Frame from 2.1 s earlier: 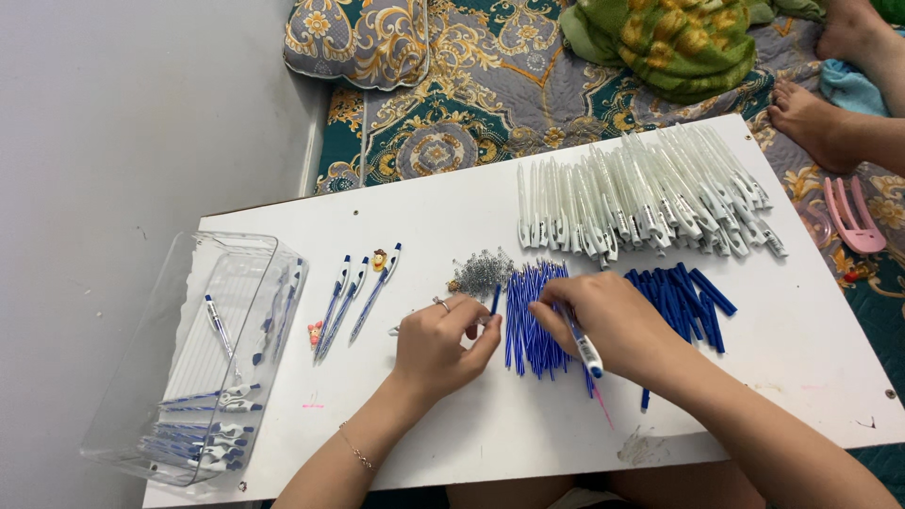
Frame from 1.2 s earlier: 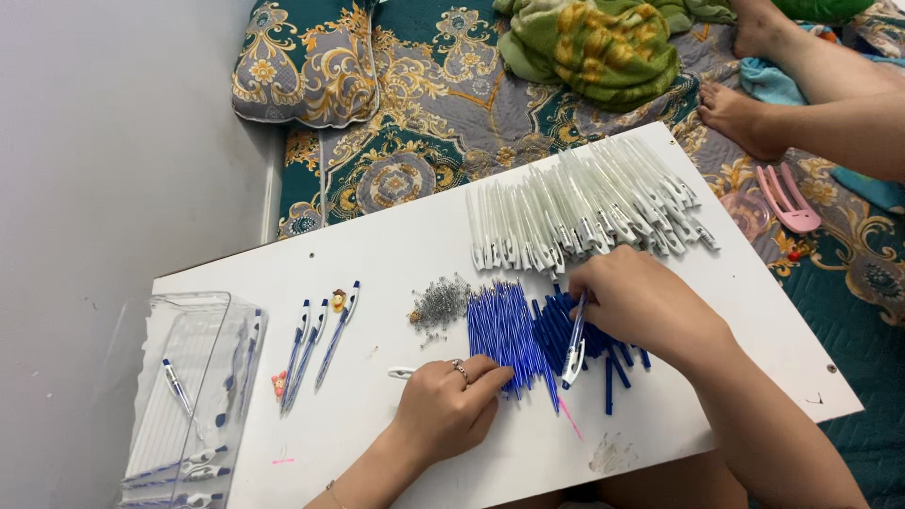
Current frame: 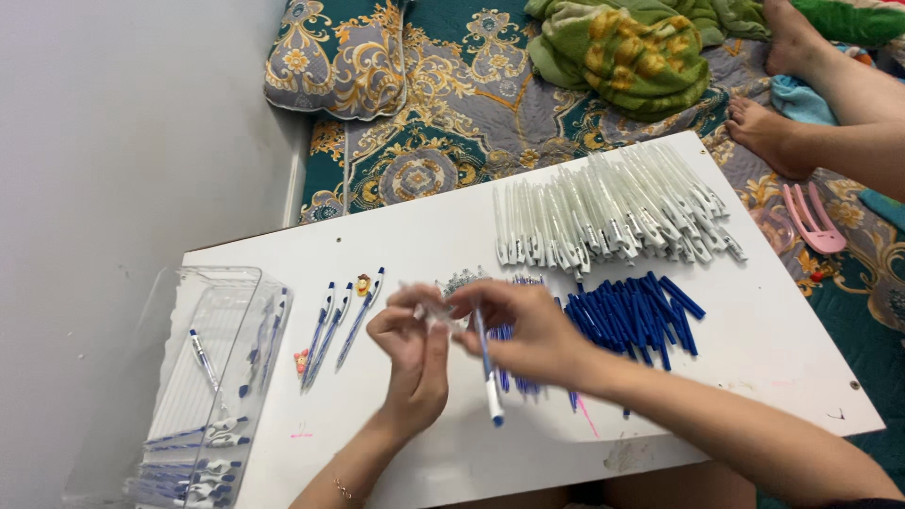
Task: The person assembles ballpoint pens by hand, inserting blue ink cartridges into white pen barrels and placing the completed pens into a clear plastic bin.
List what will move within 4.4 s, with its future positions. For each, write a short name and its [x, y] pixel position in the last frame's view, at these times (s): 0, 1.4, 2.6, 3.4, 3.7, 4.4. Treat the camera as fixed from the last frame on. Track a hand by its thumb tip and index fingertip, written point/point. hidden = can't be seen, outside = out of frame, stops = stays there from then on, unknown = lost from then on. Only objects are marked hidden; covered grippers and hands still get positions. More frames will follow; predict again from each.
blue and white ballpoint pen: [486, 365] [501, 235] [544, 228] [551, 323] [557, 340] [532, 255]
blue and white ballpoint pen: [359, 318] [380, 282] [439, 296] [460, 310] [464, 308] [497, 325]
left hand: [434, 323]/[413, 320] [376, 329]/[388, 308] [460, 330]/[432, 280] [492, 355]/[449, 295] [494, 358]/[459, 296] [490, 370]/[499, 321]
right hand: [459, 336]/[450, 301] [513, 225]/[508, 210] [491, 252]/[469, 256] [471, 317]/[463, 312] [475, 314]/[468, 312] [512, 282]/[506, 277]

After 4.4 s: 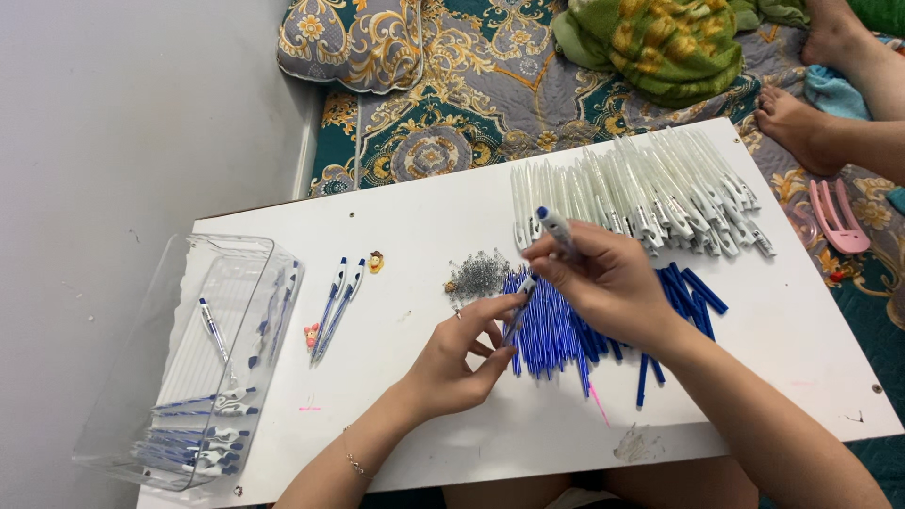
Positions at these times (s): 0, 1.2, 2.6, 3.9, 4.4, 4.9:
blue and white ballpoint pen: [560, 236] [606, 292] [569, 312] [623, 306] [629, 308] [674, 299]
blue and white ballpoint pen: [518, 307] [508, 336] [534, 310] [554, 302] [564, 298] [602, 317]
left hand: [507, 352]/[520, 303] [496, 315]/[482, 301] [519, 336]/[535, 316] unknown
right hand: [537, 264]/[531, 258] [622, 287]/[612, 276] [545, 295]/[532, 278] [569, 275]/[545, 280] [580, 278]/[551, 281] [602, 272]/[600, 308]

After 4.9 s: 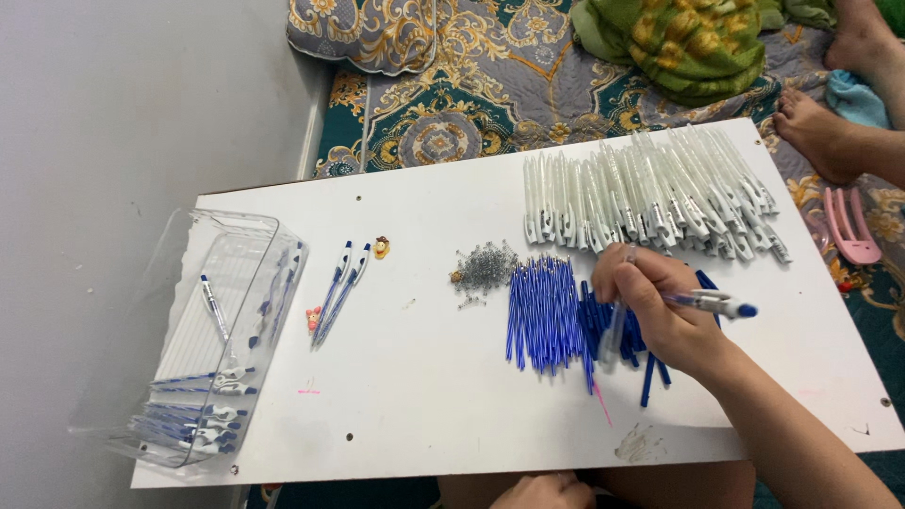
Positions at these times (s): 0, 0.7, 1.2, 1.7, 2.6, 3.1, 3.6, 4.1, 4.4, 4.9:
blue and white ballpoint pen: [696, 300] [588, 341] [542, 326] [573, 138] [538, 117] [707, 207] [659, 279] [614, 291] [615, 313] [606, 262]
blue and white ballpoint pen: [618, 314] [578, 379] [633, 393] [593, 251] hidden hidden hidden hidden hidden hidden
blue and white ballpoint pen: [344, 294] [344, 294] [344, 294] [344, 294] [344, 294] [335, 259] [382, 259] [530, 316] [525, 310] [541, 307]
left hand: [596, 507]/[593, 508] [495, 269]/[507, 267] [473, 261]/[464, 266] [457, 249]/[457, 262] [349, 290]/[332, 278] [368, 270]/[351, 277] [424, 250]/[420, 223] [509, 302]/[521, 252] [520, 308]/[531, 273] [519, 322]/[538, 284]
right hand: [622, 267]/[616, 305] [524, 338]/[529, 347] [559, 331]/[567, 334] [568, 187]/[584, 181] [546, 139]/[557, 146] [622, 225]/[587, 221] [564, 274]/[564, 258] [534, 301]/[532, 290] [525, 308]/[530, 304] [566, 272]/[535, 262]

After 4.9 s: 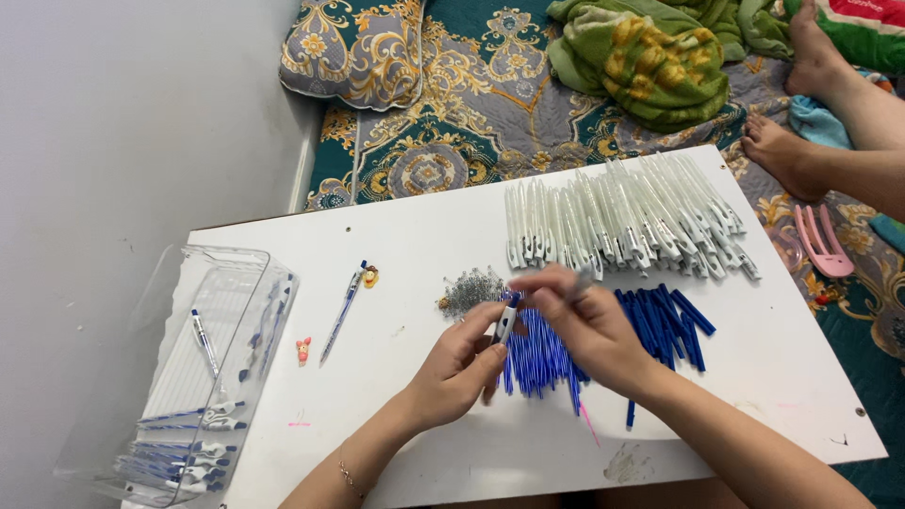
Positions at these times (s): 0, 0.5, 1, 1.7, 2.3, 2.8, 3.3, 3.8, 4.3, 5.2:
blue and white ballpoint pen: [577, 287] [595, 308] [645, 287] [661, 302] [652, 360] [699, 251] [752, 239] [743, 246] [730, 258] [626, 301]
blue and white ballpoint pen: [502, 332] [503, 341] [516, 360] [573, 355] [572, 300] [590, 278] [615, 263] [634, 264] [640, 268] [626, 293]
dark blue pen plunger: [513, 298] [525, 316] [547, 310] hidden hidden hidden hidden hidden hidden hidden
blue ink cartridge: hidden hidden hidden hidden hidden [525, 334] [526, 339] [576, 361] [577, 355] [529, 309]
left hand: [501, 347]/[518, 310] [495, 343]/[526, 315] [494, 355]/[529, 336] [496, 322]/[505, 309] [488, 314]/[483, 317] [520, 339]/[542, 350] [520, 342]/[536, 351] [565, 378]/[562, 345] [565, 370]/[555, 348] [531, 332]/[517, 312]
right hand: [540, 298]/[512, 289] [536, 305]/[535, 312] [569, 286]/[569, 288] [657, 312]/[705, 325] [577, 335]/[559, 291] [614, 224]/[599, 240] [664, 203]/[641, 230] [663, 208]/[645, 239] [653, 218]/[637, 248] [551, 305]/[549, 306]

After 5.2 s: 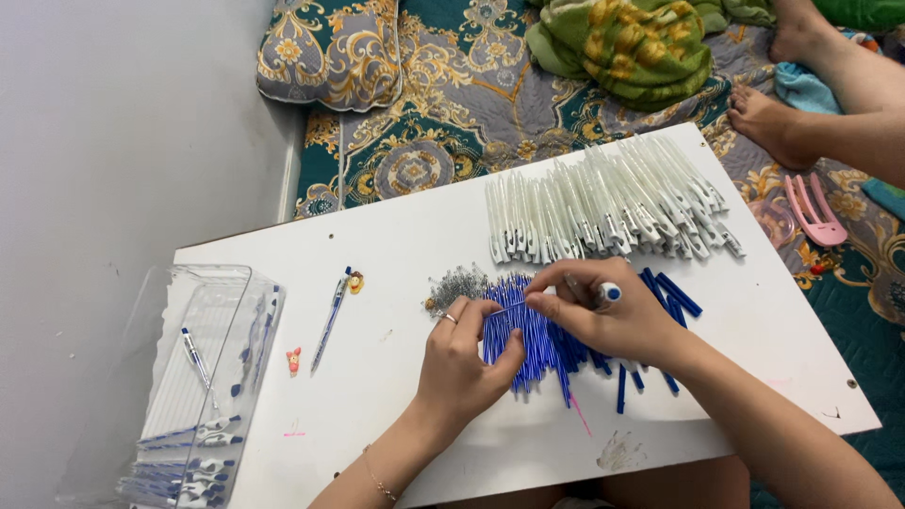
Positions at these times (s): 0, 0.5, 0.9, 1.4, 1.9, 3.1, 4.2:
blue and white ballpoint pen: [605, 293] [568, 296] [541, 274] [660, 201] [522, 175] [573, 332] [575, 366]
blue and white ballpoint pen: [580, 294] [633, 345] [629, 338] [674, 301] hidden hidden hidden
blue and white ballpoint pen: [331, 320] [331, 320] [331, 320] [337, 300] [340, 303] [473, 304] [479, 307]
left hand: [514, 330]/[499, 310] [440, 305]/[434, 287] [449, 312]/[438, 286] [325, 341]/[315, 328] [329, 342]/[324, 330] [496, 352]/[485, 320] [502, 355]/[480, 329]
right hand: [530, 302]/[528, 303] [558, 307]/[574, 324] [554, 286]/[553, 287] [642, 224]/[647, 217] [552, 182]/[563, 166] [497, 319]/[506, 316] [492, 323]/[509, 330]

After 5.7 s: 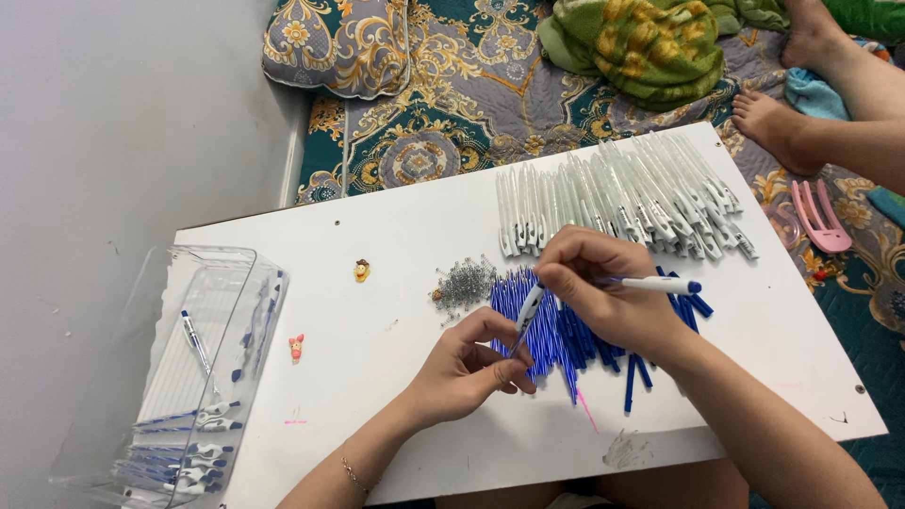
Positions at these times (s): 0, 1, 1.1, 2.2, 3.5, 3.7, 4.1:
blue and white ballpoint pen: [639, 284] [745, 262] [759, 253] [606, 372] [652, 250] [503, 263] [436, 280]
blue and white ballpoint pen: [522, 322] [519, 327] [512, 321] [497, 318] [599, 302] [501, 241] [443, 256]
dark blue pen plunger: [542, 283] [623, 242] [646, 252] hidden hidden hidden hidden
left hand: [525, 364]/[516, 346] [514, 371]/[529, 301] [509, 365]/[518, 291] [469, 310]/[461, 286] [514, 355]/[498, 381] [514, 357]/[494, 381] [531, 356]/[493, 380]
right hand: [539, 270]/[543, 283] [646, 201]/[649, 222] [654, 225]/[658, 242] [548, 336]/[505, 293] [559, 249]/[559, 263] [499, 271]/[536, 278] [463, 283]/[486, 277]

